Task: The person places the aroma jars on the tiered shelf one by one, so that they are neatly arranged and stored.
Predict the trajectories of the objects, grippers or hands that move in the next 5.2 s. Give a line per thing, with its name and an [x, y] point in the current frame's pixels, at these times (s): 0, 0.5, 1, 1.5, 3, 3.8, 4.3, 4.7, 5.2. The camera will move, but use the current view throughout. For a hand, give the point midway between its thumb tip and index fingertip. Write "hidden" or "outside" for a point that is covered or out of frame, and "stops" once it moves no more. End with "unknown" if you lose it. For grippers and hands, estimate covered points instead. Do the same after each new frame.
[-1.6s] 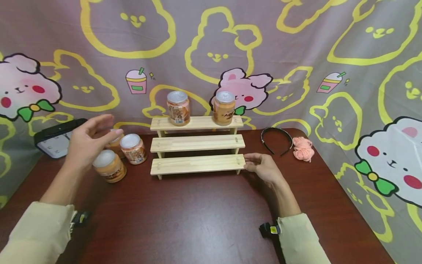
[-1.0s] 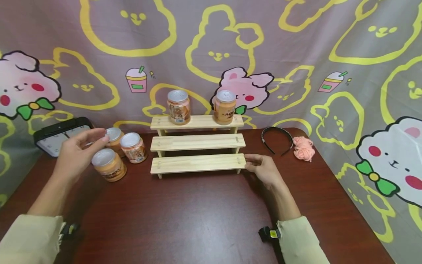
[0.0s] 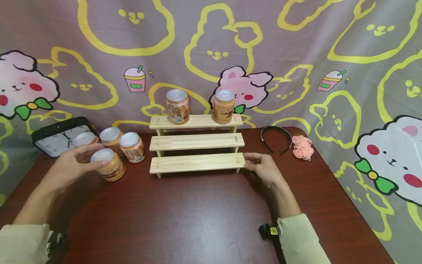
orange aroma jar with dark lettering: [108, 165] [108, 165] [107, 166] [105, 168] [114, 158] [130, 152] [139, 144] [150, 141] [162, 137]
left hand: [106, 153] [106, 156] [104, 157] [102, 157] [108, 148] [126, 141] [137, 132] [148, 129] [161, 125]

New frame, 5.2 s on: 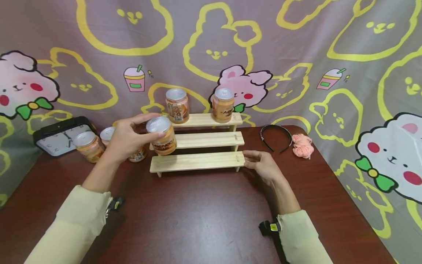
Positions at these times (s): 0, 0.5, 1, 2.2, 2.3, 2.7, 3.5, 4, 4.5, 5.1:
orange aroma jar with dark lettering: [162, 136] [172, 133] [180, 132] [204, 129] [206, 128] [212, 128] [220, 128] [224, 129] stops
left hand: [160, 124] [172, 121] [182, 120] [207, 119] [209, 118] [215, 118] [223, 119] [227, 119] [226, 118] [217, 118]

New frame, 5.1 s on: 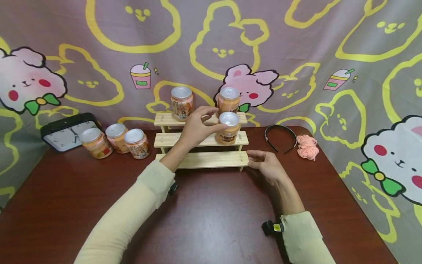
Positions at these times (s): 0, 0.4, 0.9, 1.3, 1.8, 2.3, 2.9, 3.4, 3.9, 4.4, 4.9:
left hand: [222, 118] [211, 118] [197, 119] [184, 118] [163, 116] [148, 121] [136, 126] [139, 131] stops

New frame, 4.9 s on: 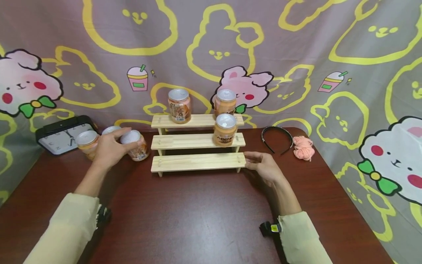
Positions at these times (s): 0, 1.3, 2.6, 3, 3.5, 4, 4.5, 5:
peach aroma jar with picture label: [135, 146] [134, 136] [159, 132] [166, 131] [173, 130] [177, 131] stops
left hand: [135, 135] [133, 124] [162, 121] [169, 121] [176, 120] [180, 121] stops

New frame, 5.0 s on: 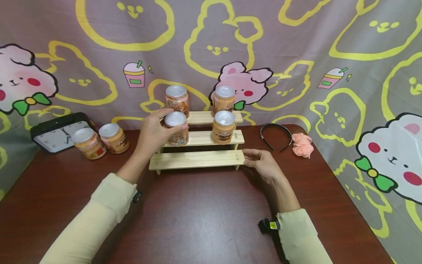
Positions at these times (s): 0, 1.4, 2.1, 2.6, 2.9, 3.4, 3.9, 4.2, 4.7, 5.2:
left hand: [180, 119] [141, 115] [106, 116] [87, 120] [82, 123] [77, 127] [84, 131] [86, 133] [82, 134] [76, 134]

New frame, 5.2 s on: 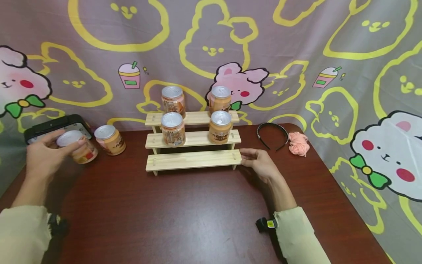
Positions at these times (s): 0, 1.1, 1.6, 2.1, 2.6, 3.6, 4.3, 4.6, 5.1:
peach aroma jar with red and yellow label: [78, 147] [91, 144] [113, 144] [132, 146] [143, 150] [168, 156] [184, 154] [192, 154] [202, 153]
left hand: [71, 136] [87, 134] [109, 134] [127, 137] [141, 140] [169, 148] [186, 147] [194, 147] [205, 146]

